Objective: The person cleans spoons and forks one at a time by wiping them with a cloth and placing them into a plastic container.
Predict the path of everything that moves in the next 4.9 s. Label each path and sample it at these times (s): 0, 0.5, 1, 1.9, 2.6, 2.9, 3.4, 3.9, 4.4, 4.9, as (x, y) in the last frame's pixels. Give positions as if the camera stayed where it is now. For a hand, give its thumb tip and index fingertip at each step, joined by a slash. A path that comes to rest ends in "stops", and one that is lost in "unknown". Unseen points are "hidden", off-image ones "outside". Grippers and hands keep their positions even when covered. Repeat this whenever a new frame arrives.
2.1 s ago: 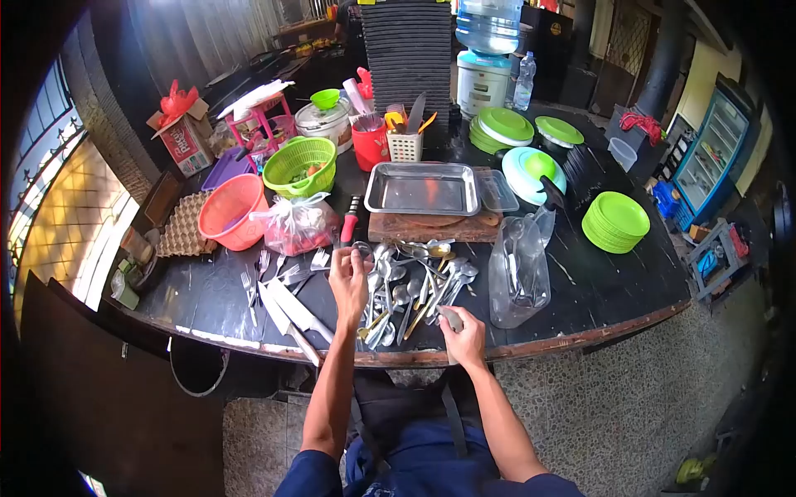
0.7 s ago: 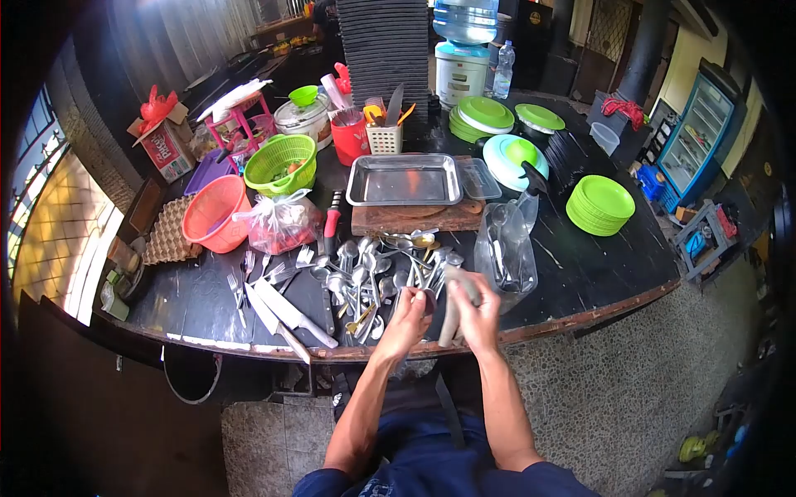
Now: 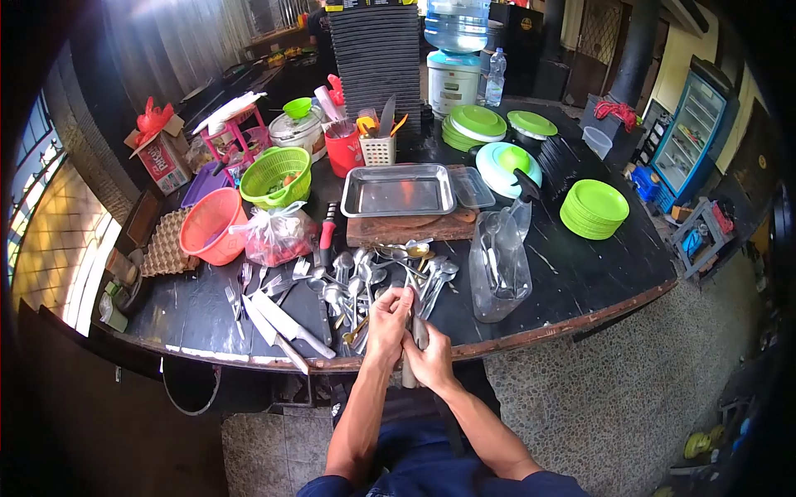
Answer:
grey wiping cloth: (417, 338) (432, 322) (406, 349) (412, 338) (431, 314) (407, 331) (442, 341) (445, 300) (416, 326) (430, 317)
steel spoon: (407, 296) (397, 318) (393, 313) (399, 318) (403, 325) (394, 308) (362, 314) (401, 302) (386, 303) (370, 304)
left hand: (404, 287)/(412, 292) (382, 284)/(380, 289) (380, 285)/(380, 290) (395, 304)/(393, 308) (381, 294)/(379, 299) (384, 297)/(384, 300) (327, 287)/(330, 292) (402, 306)/(401, 298) (395, 299)/(403, 301) (384, 299)/(383, 294)
right hand: (404, 332)/(409, 325) (419, 314)/(425, 302) (406, 352)/(401, 336) (393, 333)/(400, 326) (420, 309)/(426, 299) (405, 337)/(400, 319) (429, 335)/(429, 328) (437, 297)/(437, 279) (406, 324)/(402, 308) (420, 309)/(420, 296)

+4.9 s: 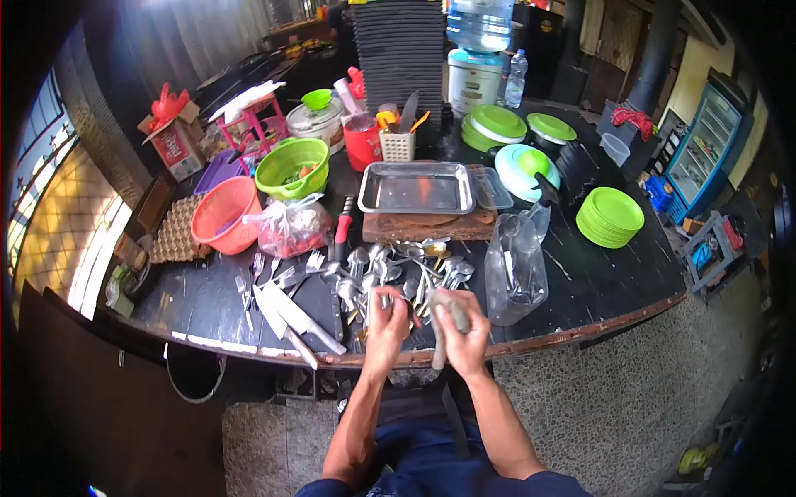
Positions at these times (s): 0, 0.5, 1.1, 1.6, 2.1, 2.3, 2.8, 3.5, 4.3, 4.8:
grey wiping cloth: (448, 318) (431, 332) (434, 349) (460, 311) (471, 315) (472, 313) (469, 305) (467, 307) (464, 315) (427, 335)
steel spoon: (387, 302) (418, 304) (414, 318) (375, 242) (533, 283) (534, 284) hidden hidden hidden hidden
left hand: (401, 298)/(401, 293) (417, 306)/(413, 298) (403, 292)/(404, 292) (358, 229)/(359, 224) (528, 278)/(542, 276) (527, 277)/(542, 275) (424, 267)/(435, 258) (425, 271)/(430, 268) (393, 304)/(386, 300) (402, 307)/(400, 297)
right hand: (438, 310)/(439, 297) (424, 313)/(420, 304) (420, 345)/(426, 343) (450, 311)/(457, 307) (461, 307)/(467, 303) (462, 306)/(467, 301) (460, 302)/(466, 300) (459, 303)/(464, 298) (461, 297)/(464, 294) (411, 317)/(408, 317)

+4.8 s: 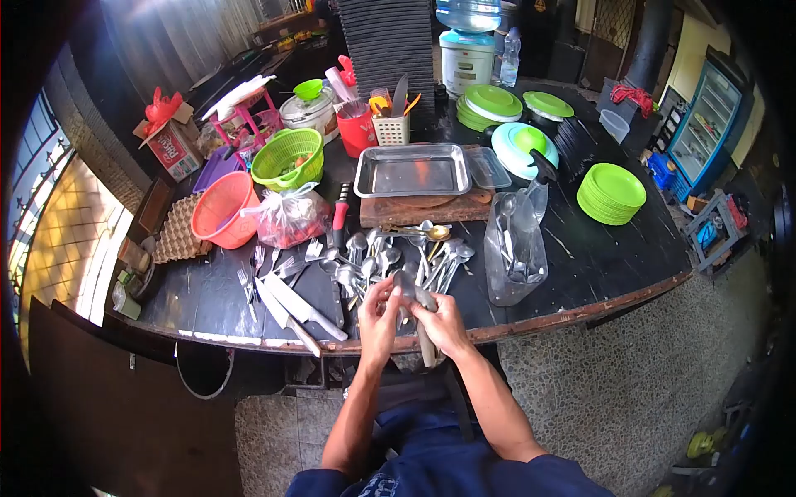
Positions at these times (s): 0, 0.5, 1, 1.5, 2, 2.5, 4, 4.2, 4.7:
grey wiping cloth: (425, 318) (430, 342) (438, 341) (427, 290) (456, 291) (426, 310) (440, 290) (440, 324) (441, 316)
steel spoon: (403, 287) (400, 298) (404, 304) (420, 306) (416, 284) (418, 282) (428, 300) (420, 289) (426, 290)
left hand: (398, 291)/(396, 281) (387, 267)/(390, 271) (390, 278)/(407, 284) (429, 306)/(431, 293) (408, 302)/(414, 298) (406, 300)/(415, 297) (425, 309)/(432, 313) (417, 305)/(425, 307) (421, 306)/(414, 303)
right hand: (408, 300)/(405, 301) (414, 327)/(413, 330) (423, 330)/(421, 331) (434, 299)/(427, 270) (454, 288)/(455, 266) (425, 311)/(419, 290) (443, 286)/(428, 261) (438, 292)/(428, 282) (425, 302)/(427, 302)

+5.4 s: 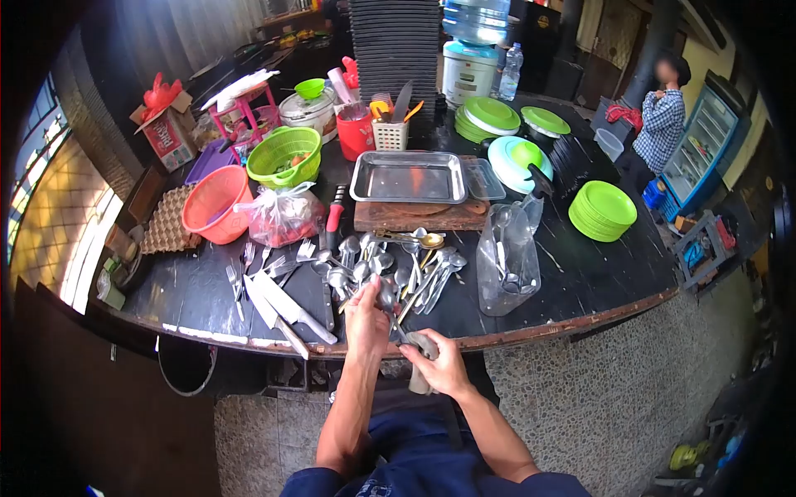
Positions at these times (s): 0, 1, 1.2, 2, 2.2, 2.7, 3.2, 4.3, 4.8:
grey wiping cloth: (422, 353) (425, 330) (433, 336) (421, 326) (420, 334) (423, 339) (446, 307) stops
steel spoon: (391, 311) (393, 298) (400, 293) (411, 301) (408, 308) (410, 313) (441, 218) hidden hidden
left hand: (374, 279)/(382, 282) (373, 294)/(384, 291) (401, 302)/(407, 297) (404, 312)/(412, 301) (393, 308)/(408, 315) (408, 299)/(416, 301) (439, 215)/(444, 202) (443, 243)/(446, 236) (429, 264)/(426, 263)
right hand: (405, 348)/(410, 341) (425, 330)/(424, 308) (419, 323)/(423, 313) (417, 328)/(418, 304) (414, 334)/(411, 315) (411, 335)/(416, 326) (438, 304)/(443, 296) stops

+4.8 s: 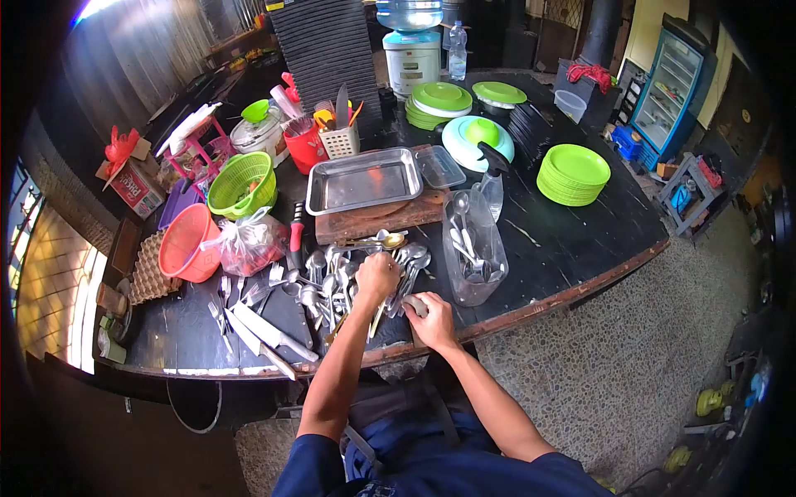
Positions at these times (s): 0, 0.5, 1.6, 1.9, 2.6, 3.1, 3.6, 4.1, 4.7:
grey wiping cloth: (417, 307) (420, 308) (388, 336) (379, 312) (388, 319) (389, 328) (387, 361) (398, 327) (386, 362)
steel spoon: hidden (371, 270) (365, 308) (364, 308) (375, 317) (373, 314) (366, 342) (364, 338) (361, 327)
left hand: (394, 266)/(391, 265) (367, 292)/(366, 277) (365, 328)/(363, 313) (366, 327)/(362, 312) (375, 322)/(380, 332) (368, 320)/(363, 317) (357, 309)/(358, 305) (340, 312)/(337, 312) (344, 312)/(345, 314)
right hand: (407, 306)/(413, 298) (409, 300)/(416, 293) (384, 333)/(369, 320) (389, 321)/(370, 298) (381, 302)/(381, 294) (374, 323)/(375, 322) (369, 350)/(373, 343) (387, 325)/(388, 311) (385, 365)/(374, 341)

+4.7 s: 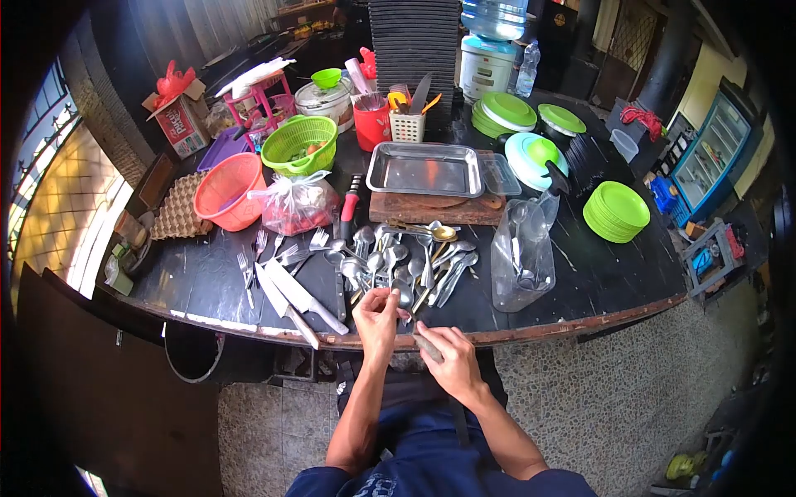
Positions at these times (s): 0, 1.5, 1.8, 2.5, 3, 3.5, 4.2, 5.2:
grey wiping cloth: (428, 347) (432, 347) (470, 304) (462, 319) (466, 294) (466, 296) stops
steel spoon: (408, 308) (404, 303) (385, 234) (539, 274) hidden hidden hidden hidden
steel spoon: hidden hidden hidden hidden hidden hidden (424, 266) (429, 292)
left hand: (396, 289)/(395, 292) (393, 279)/(392, 280) (382, 239)/(376, 232) (540, 266)/(551, 263) (432, 241)/(435, 233) (429, 261)/(420, 259) (421, 262)/(410, 265) (422, 307)/(425, 301)
right hand: (425, 350)/(422, 323) (419, 344)/(425, 338) (459, 294)/(465, 292) (461, 291)/(467, 292) (460, 285)/(463, 286) (460, 285)/(464, 286) (460, 286)/(462, 286) (472, 275)/(466, 275)

